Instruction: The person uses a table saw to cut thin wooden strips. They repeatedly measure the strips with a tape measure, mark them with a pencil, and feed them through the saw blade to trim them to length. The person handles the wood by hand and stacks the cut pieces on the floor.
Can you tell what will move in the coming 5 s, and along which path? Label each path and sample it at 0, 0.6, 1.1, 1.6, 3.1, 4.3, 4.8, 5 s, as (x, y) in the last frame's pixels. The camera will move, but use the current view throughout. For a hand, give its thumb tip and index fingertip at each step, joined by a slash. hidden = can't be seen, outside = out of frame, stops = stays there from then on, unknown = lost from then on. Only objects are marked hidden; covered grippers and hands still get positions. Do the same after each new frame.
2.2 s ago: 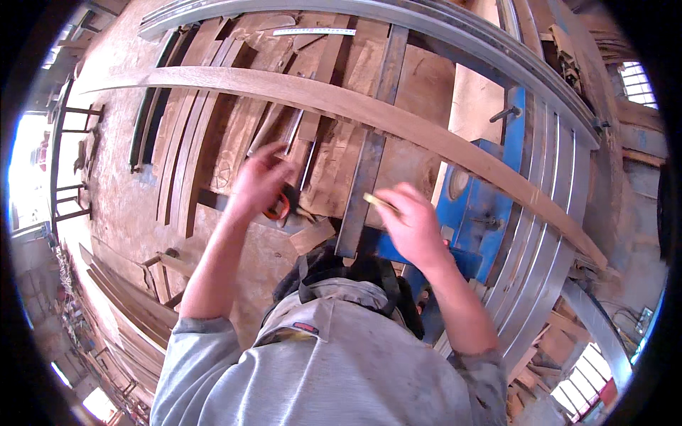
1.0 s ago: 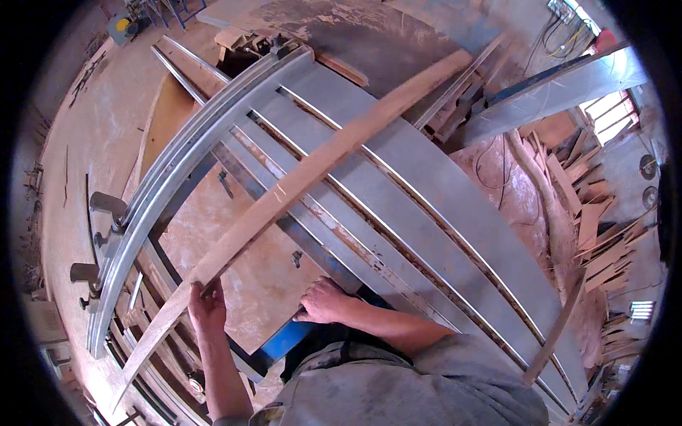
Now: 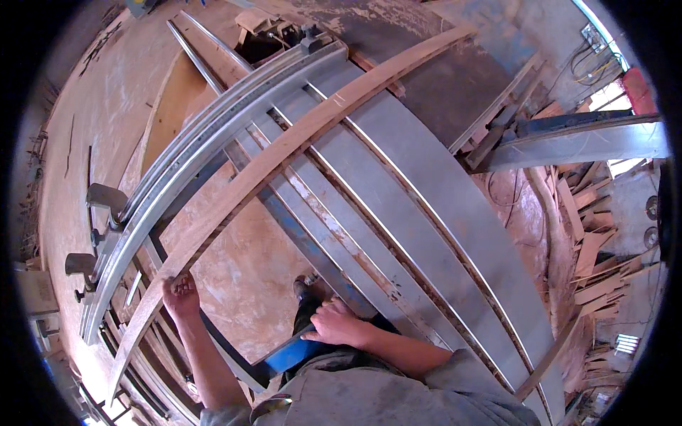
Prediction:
long wooden strip: (240, 192) (226, 170) (201, 176) (221, 153) (249, 129) stops
metal sliding saw table with fence: (378, 213) (387, 212) (372, 202) (376, 207) (388, 173) stops
left hand: (163, 276)/(174, 271) (174, 233)/(177, 230) (172, 207)/(173, 205) (169, 201)/(177, 196) (216, 169)/(193, 134) (223, 163)/(196, 132) stops
right hand: (305, 338)/(323, 323) (305, 338)/(325, 324) (309, 338)/(326, 323) (304, 341)/(323, 326) (291, 101)/(312, 96) (305, 89)/(310, 104) (305, 87)/(300, 105) (307, 85)/(305, 103)

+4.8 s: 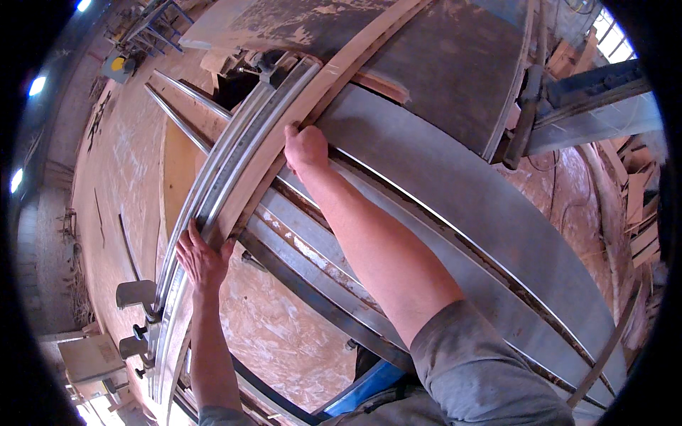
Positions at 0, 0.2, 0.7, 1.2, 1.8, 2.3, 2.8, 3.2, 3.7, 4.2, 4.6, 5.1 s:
long wooden strip: (239, 195) (240, 194) (232, 203) (233, 200) (232, 200) (233, 200) (237, 197) (242, 197) (244, 195) (229, 229) (241, 227) (244, 221)
shorter cut wooden strip: hidden hidden hidden hidden hidden hidden hidden hidden hidden (379, 15) (391, 18) (432, 30)
metal sliding saw table with fence: (410, 218) (410, 218) (410, 218) (404, 222) (401, 221) (399, 223) (402, 224) (407, 220) (412, 226) (386, 235) (371, 206) (370, 221)
right hand: (285, 126)/(290, 147) (288, 123)/(294, 143) (274, 150)/(298, 143) (274, 151)/(305, 134) (273, 151)/(304, 132) (274, 151)/(305, 133) (274, 149)/(307, 132) (276, 147)/(309, 130) (276, 146)/(309, 129) (313, 123)/(325, 128) (418, 46)/(398, 28) (439, 63)/(416, 57)

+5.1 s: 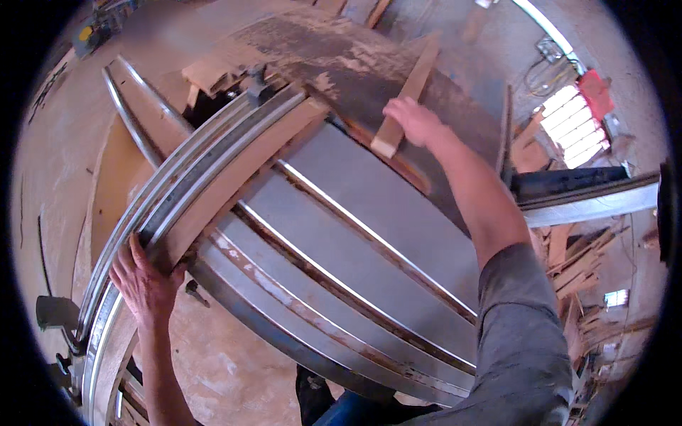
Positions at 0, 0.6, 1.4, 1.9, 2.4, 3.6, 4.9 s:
long wooden strip: (168, 250) (165, 233) (150, 235) (92, 412) stops
shorter cut wooden strip: (410, 94) (450, 149) (464, 242) hidden hidden hidden hidden
metal sliding saw table with fence: (352, 256) (376, 276) (382, 286) outside stops
left hand: (173, 268)/(129, 232) (173, 264)/(128, 230) (173, 278)/(134, 245) outside unknown
right hand: (406, 123)/(386, 114) (434, 213)/(446, 192) (438, 302)/(421, 299) outside outside outside outside

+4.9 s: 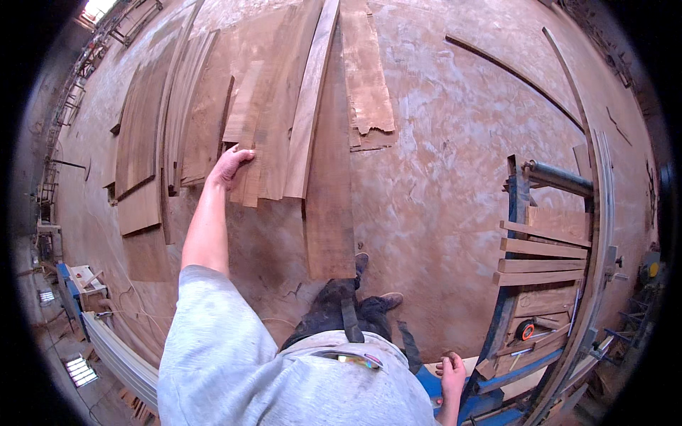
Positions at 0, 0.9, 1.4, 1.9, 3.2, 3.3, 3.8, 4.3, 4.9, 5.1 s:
long wooden strip: (597, 234) (597, 234) (597, 234) (597, 234) (548, 386) (549, 392) (503, 398) (520, 422) (530, 401) (525, 412)
left hand: (252, 152)/(256, 147) (389, 125)/(381, 111) (573, 255)/(565, 255) (580, 248)/(565, 238) (534, 381)/(528, 382) (528, 393)/(527, 388) (568, 281)/(578, 281) (531, 372)/(548, 377) (532, 373)/(542, 371) (525, 396)/(533, 394)
right hand: (446, 359)/(449, 353) (456, 382)/(461, 377) (461, 392)/(454, 395) (461, 391)/(451, 395) (466, 395)/(456, 395) (463, 395)/(455, 395) (463, 391)/(453, 391) (462, 394)/(453, 396) (455, 393)/(451, 393) (455, 395)/(453, 396)

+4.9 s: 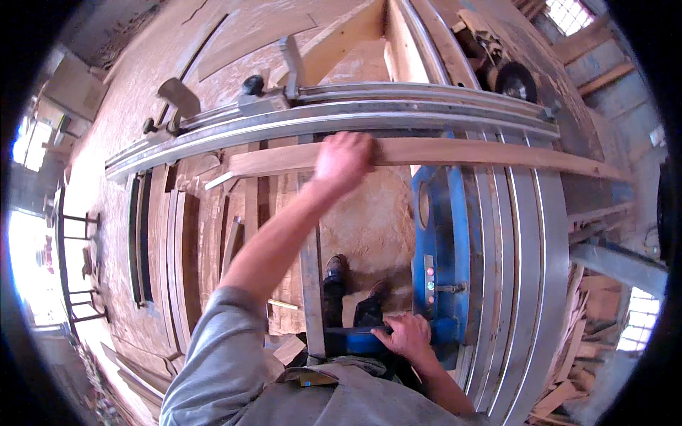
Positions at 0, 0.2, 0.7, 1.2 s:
long wooden strip: (426, 151) (458, 146) stops
metal flip stop: (291, 62) (291, 62) (294, 64) (276, 97)
left hand: (368, 168)/(366, 140) (423, 154)/(421, 135) (304, 32)/(282, 35) (290, 138)/(277, 137)
right hand: (373, 333)/(387, 321) (376, 333)/(390, 322) (375, 333)/(388, 323) (394, 183)/(387, 189)

